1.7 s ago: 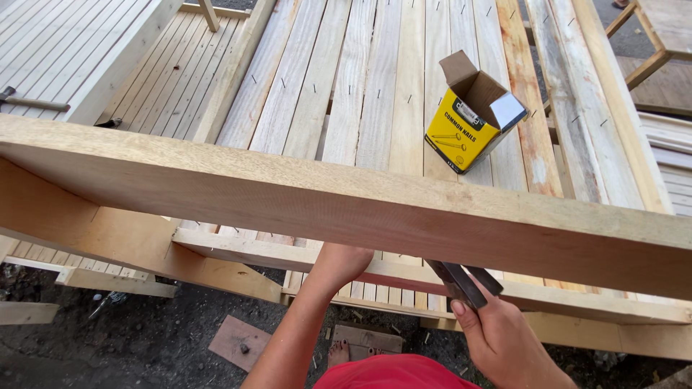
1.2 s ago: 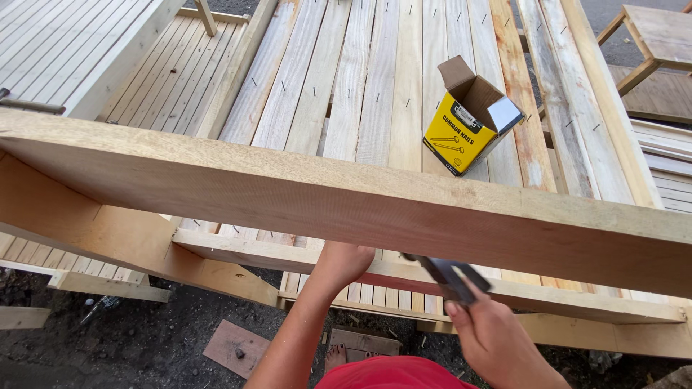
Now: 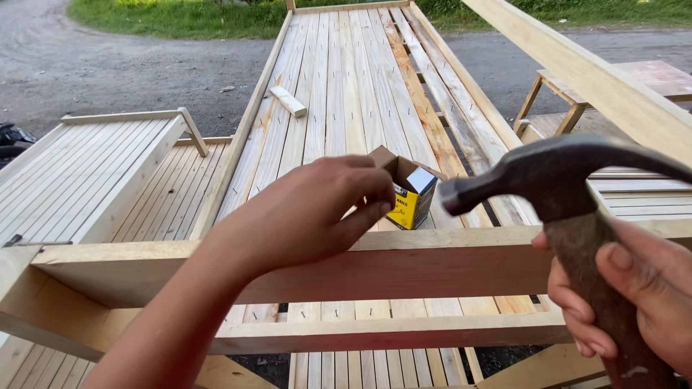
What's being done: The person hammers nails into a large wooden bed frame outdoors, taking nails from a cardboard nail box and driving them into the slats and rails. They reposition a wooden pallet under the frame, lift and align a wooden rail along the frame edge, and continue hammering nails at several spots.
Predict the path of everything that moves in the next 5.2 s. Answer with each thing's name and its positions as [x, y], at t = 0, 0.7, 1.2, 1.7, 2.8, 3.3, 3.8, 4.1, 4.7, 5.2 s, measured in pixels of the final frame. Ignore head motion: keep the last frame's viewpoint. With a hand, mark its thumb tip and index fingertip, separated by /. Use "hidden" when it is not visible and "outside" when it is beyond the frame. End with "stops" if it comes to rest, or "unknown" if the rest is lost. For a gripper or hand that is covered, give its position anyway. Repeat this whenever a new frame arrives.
claw hammer with wooden handle: [578, 238] outside [411, 272] [415, 263] [415, 263] hidden hidden hidden hidden hidden
left hand: [386, 226]/[383, 225] [372, 307]/[369, 302] [371, 307]/[366, 293] [366, 296]/[360, 279] [346, 332]/[324, 314] unknown
right hand: [614, 262]/[562, 252] [478, 374]/[496, 356] [434, 287]/[431, 270] [447, 321]/[451, 307] [453, 306]/[469, 319] [427, 335]/[435, 333] [422, 386]/[432, 369] outside outside outside

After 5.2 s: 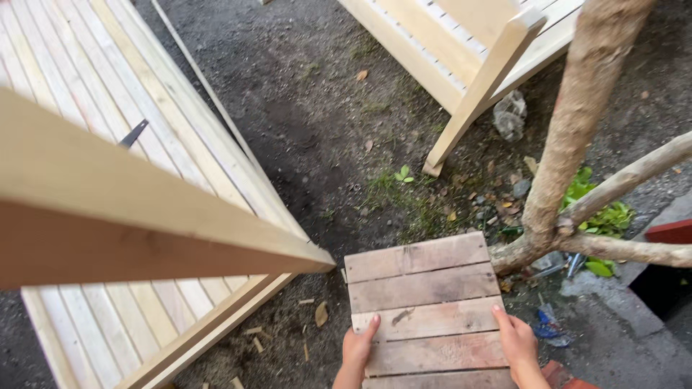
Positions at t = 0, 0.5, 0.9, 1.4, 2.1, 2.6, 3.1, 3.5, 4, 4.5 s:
small square slatted wooden pallet: [426, 318] [406, 202] [360, 160] [306, 139] [313, 149] [307, 176] [250, 107] hidden hidden hidden
left hand: [376, 317]/[370, 322] [336, 196]/[341, 217] [297, 172]/[307, 197] [271, 165]/[261, 185] [308, 203]/[306, 217] [317, 214]/[312, 243] [222, 95]/[197, 95] outside unknown
right hand: [496, 310]/[494, 319] [461, 195]/[461, 205] [399, 148]/[409, 153] [344, 138]/[353, 117] [364, 159]/[361, 130] [363, 178]/[363, 157] [225, 68]/[208, 40] outside unknown

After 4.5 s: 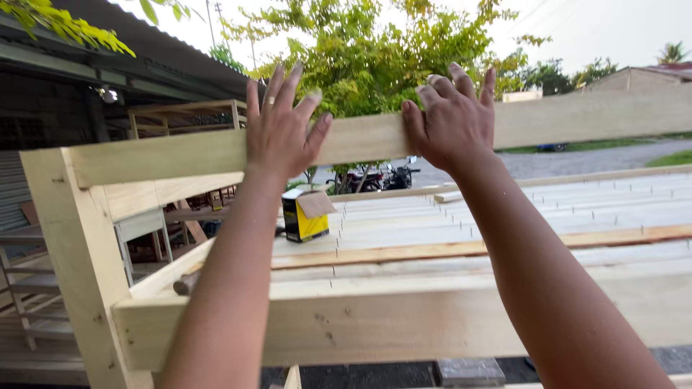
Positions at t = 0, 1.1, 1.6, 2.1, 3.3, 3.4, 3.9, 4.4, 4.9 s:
yellow and black cardboard nail box: [306, 214] [306, 214] [306, 214] [306, 214] [303, 223] [300, 225] [324, 247] [331, 261] [332, 250]
left hand: [330, 110]/[317, 91] [269, 157]/[253, 174] [284, 276]/[275, 273] [221, 201]/[210, 215] [301, 270]/[281, 243] [312, 273]/[279, 248] [321, 277]/[302, 246] [320, 283]/[304, 249] [331, 279]/[314, 246]
right hand: [409, 100]/[425, 92] [469, 126]/[470, 149] [493, 183]/[500, 188] [432, 210]/[440, 196] [310, 243]/[307, 231] [308, 242]/[300, 232] [334, 270]/[328, 271] [327, 281]/[327, 282] [334, 286]/[331, 281]

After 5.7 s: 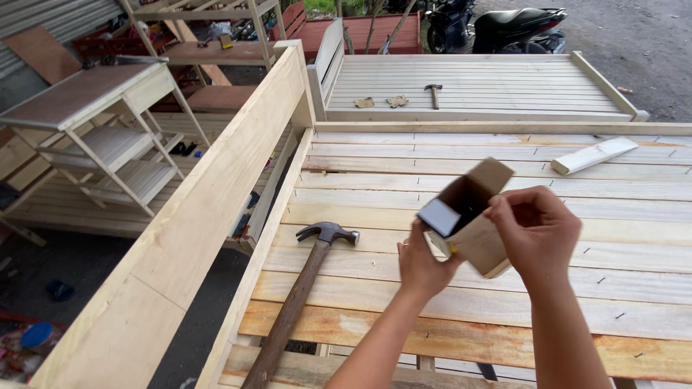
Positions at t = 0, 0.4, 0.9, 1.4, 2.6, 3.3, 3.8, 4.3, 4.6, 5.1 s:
claw hammer with wooden handle: [295, 298] [295, 298] [295, 298] [306, 286] [324, 274] [304, 270] [305, 266] [305, 260] [315, 268] [410, 298]
yellow and black cardboard nail box: [463, 223] [474, 238] stops
small steel nail: hidden [395, 208] [288, 275] [254, 249] [285, 229] [287, 234] [287, 232] hidden hidden hidden
left hand: [466, 257]/[426, 221] [401, 245]/[388, 223] [283, 264]/[287, 256] [255, 244]/[255, 242] [284, 230]/[286, 231] [288, 235]/[287, 233] [287, 236]/[286, 233] [260, 230]/[257, 211] [253, 229]/[250, 206] [376, 223]/[386, 212]
right hand: [495, 201]/[500, 205] [395, 209]/[395, 205] [306, 254]/[306, 255] [312, 279]/[312, 269] [328, 269]/[333, 256] [309, 262]/[315, 253] [311, 256]/[316, 249] [313, 252]/[318, 241] [317, 257]/[324, 257] [397, 287]/[405, 263]

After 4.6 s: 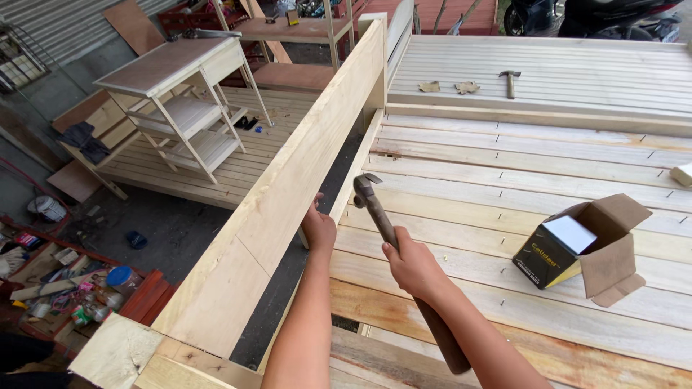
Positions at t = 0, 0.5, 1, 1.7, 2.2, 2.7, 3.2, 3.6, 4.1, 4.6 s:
claw hammer with wooden handle: [404, 261] [481, 299] [477, 287] [483, 292] [484, 279] [482, 289] [481, 315] [483, 323] [490, 327] [487, 319]
yellow and black cardboard nail box: [578, 249] [578, 249] [565, 241] [422, 173] [414, 229] [418, 244] [420, 247] [415, 259] [421, 263] [416, 252]
left hand: [319, 210]/[318, 186] [454, 219]/[469, 209] [559, 272]/[551, 262] [424, 209]/[409, 206] [387, 250]/[388, 242] [407, 231]/[410, 227] [431, 234]/[434, 227] [429, 238]/[431, 231] [436, 240]/[437, 234] [408, 233]/[411, 227]
right hand: [386, 247]/[391, 247] [466, 290]/[476, 265] [466, 301]/[470, 290] [470, 286]/[475, 269] [471, 274]/[470, 269] [464, 287]/[469, 271] [464, 297]/[471, 282] [464, 306]/[473, 287] [469, 306]/[476, 287] [467, 304]/[477, 282]

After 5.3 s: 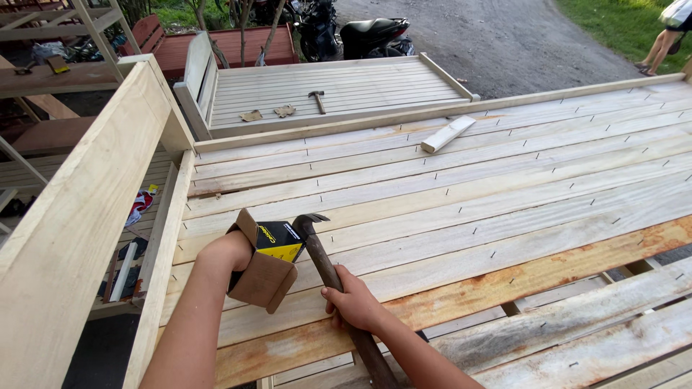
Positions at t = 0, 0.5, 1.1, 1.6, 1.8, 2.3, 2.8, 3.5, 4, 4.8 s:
claw hammer with wooden handle: [338, 294] [342, 295] [341, 291] [357, 260] [338, 273] [289, 316] [268, 302] [272, 309] [274, 312] [265, 316]
yellow and black cardboard nail box: [265, 257] [271, 252] [257, 250] [299, 212] [293, 209] stops
few small steel nails: hidden hidden hidden [286, 255] [264, 266] [193, 317] [135, 312] [162, 291] [166, 297] [167, 297]
left hand: [243, 256]/[251, 241] [258, 229]/[263, 225] [238, 276]/[230, 263] [277, 248]/[281, 237] [254, 260]/[266, 251] [176, 306]/[180, 304] [137, 309]/[135, 303] [167, 291]/[165, 290] [172, 294]/[167, 294] [175, 298]/[170, 297]
right hand: [322, 290]/[323, 275] [325, 290]/[327, 275] [324, 287]/[325, 265] [344, 267]/[344, 244] [326, 287]/[322, 257] [278, 323]/[273, 299] [244, 299]/[243, 286] [250, 305]/[249, 290] [254, 309]/[254, 291] [241, 314]/[248, 290]

